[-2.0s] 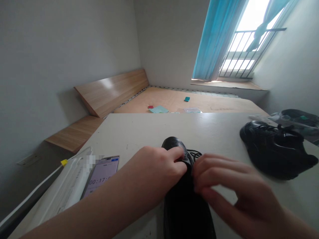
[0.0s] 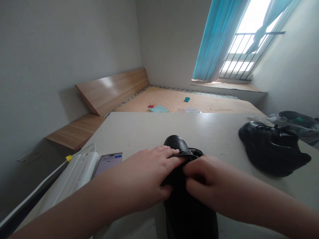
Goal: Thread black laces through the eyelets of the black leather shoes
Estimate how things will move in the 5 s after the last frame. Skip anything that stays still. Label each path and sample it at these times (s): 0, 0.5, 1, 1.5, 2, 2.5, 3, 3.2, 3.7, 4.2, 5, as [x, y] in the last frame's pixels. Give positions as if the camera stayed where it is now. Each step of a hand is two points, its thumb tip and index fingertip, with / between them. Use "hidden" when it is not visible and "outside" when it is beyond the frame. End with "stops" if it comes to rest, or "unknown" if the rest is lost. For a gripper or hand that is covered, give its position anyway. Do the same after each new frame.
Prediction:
black leather shoe: [185, 193] [189, 189] [192, 190] [175, 181] [181, 195] [185, 195] [186, 184] stops
black insole: hidden hidden [214, 157] [199, 192] [191, 186] [194, 192] [193, 178] [193, 174] [192, 171] [192, 172] [190, 177]
black shoelace: [197, 153] [197, 153] [197, 153] [197, 153] [197, 153] [197, 153] [197, 153] [197, 153] [197, 153] [197, 153] [253, 122]
left hand: [170, 188]/[187, 163] [179, 191]/[192, 179] [187, 198]/[186, 198] [176, 216]/[177, 198] [176, 205]/[178, 191] [178, 195]/[185, 171] [200, 201]/[186, 157] [205, 205]/[186, 156] [205, 208]/[193, 160] [205, 195]/[190, 160] [170, 183]/[173, 156]

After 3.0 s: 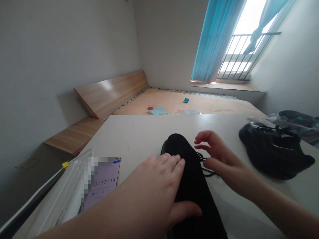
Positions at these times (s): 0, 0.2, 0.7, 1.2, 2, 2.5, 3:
black insole: [193, 187] [193, 183] [192, 179] [192, 180] [190, 186] stops
black shoelace: [204, 166] [204, 166] [204, 166] [204, 166] [258, 132] [184, 176] hidden
left hand: [202, 212]/[185, 163] [207, 217]/[185, 161] [207, 220]/[193, 166] [206, 206]/[190, 166] [169, 191]/[172, 161] [167, 191]/[169, 169] [163, 187]/[158, 169]
right hand: [203, 159]/[197, 142] [198, 193]/[191, 145] [208, 168]/[199, 161] [204, 168]/[199, 146] [236, 105]/[242, 122] [190, 193]/[178, 167] [194, 186]/[188, 187]

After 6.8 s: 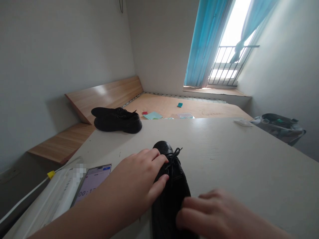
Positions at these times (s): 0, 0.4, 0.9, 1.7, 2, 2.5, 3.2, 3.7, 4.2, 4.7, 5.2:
black leather shoe: [172, 186] [172, 188] [172, 182] [173, 181] [168, 184] [166, 180] [170, 180] [173, 186] [163, 161] [170, 182] [168, 181]
black shoelace: [173, 159] [174, 166] [175, 164] [185, 156] [172, 161] [161, 161] [173, 158] [171, 149] [171, 157] [172, 164] [177, 164]
left hand: [165, 172]/[167, 165] [168, 177]/[170, 170] [168, 176]/[171, 175] [169, 174]/[169, 179] [177, 161]/[171, 170] [154, 131]/[159, 168] [174, 158]/[172, 172] [170, 149]/[170, 168] unknown
right hand: [180, 215]/[183, 219] [177, 158]/[170, 159] [178, 158]/[168, 155] [200, 133]/[201, 138] [189, 154]/[177, 147] [180, 172]/[177, 175] [181, 161]/[173, 158] [178, 160]/[178, 164] [183, 156]/[181, 159] [175, 159]/[176, 163] [184, 156]/[187, 159]

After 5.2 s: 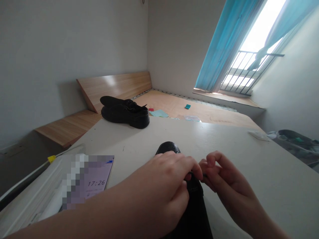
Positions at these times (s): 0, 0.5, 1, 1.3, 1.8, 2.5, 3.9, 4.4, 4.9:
black leather shoe: [190, 198] [183, 198] [184, 199] [183, 196] [182, 195] [191, 199] [191, 199] [178, 170] [184, 199]
black shoelace: [197, 175] [179, 141] [144, 161] [173, 173] [180, 170] [181, 159] [211, 184] [180, 165] [203, 170]
left hand: [182, 184]/[200, 183] [179, 144]/[186, 142] [182, 148]/[185, 171] [171, 163]/[170, 169] [179, 165]/[176, 174] [174, 157]/[178, 166] [208, 196]/[212, 199] unknown
right hand: [206, 166]/[208, 171] [210, 154]/[204, 169] [189, 168]/[192, 172] [202, 162]/[201, 168] [191, 161]/[186, 164] [201, 156]/[201, 162] [235, 172]/[219, 180] [193, 163]/[183, 162] [254, 153]/[240, 170]

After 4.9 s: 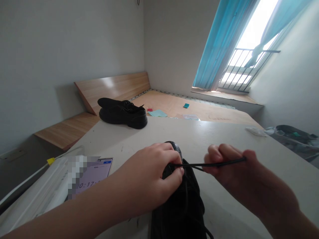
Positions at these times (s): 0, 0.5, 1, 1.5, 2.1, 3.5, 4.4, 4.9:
black leather shoe: [179, 194] [177, 192] [179, 194] [179, 195] [169, 151] [172, 151] [172, 150] [178, 190]
black shoelace: [197, 165] [183, 164] [216, 141] [221, 138] [225, 180] [210, 169] stops
left hand: [184, 169]/[181, 175] [159, 164]/[155, 171] [178, 152]/[169, 170] [184, 152]/[182, 158] [194, 199]/[229, 203] [168, 223]/[182, 168] outside/[183, 167] outside/[189, 172]
right hand: [242, 147]/[230, 164] [197, 163]/[206, 174] [217, 144]/[220, 156] [220, 140]/[218, 154] [208, 188]/[198, 185] unknown

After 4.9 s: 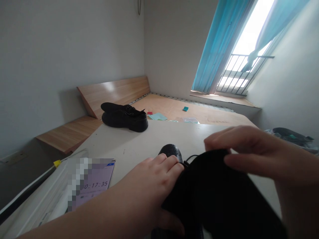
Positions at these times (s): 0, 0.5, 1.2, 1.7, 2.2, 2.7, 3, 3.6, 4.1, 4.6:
black leather shoe: [177, 189] [185, 193] [170, 179] [162, 175] [187, 199] stops
black insole: hidden [233, 132] [194, 193] [184, 188] [185, 192] stops
black shoelace: [190, 159] [190, 159] [190, 159] [190, 159] [190, 159] [190, 159] [208, 180] [201, 159] [205, 130] [209, 161]
left hand: [182, 238]/[187, 172] [196, 238]/[182, 202] [188, 236]/[183, 209] [163, 231]/[164, 238] [174, 186]/[177, 189] [181, 214]/[174, 188] [182, 214]/[175, 186] [182, 215]/[174, 185] [182, 215]/[175, 184] [182, 215]/[174, 182]

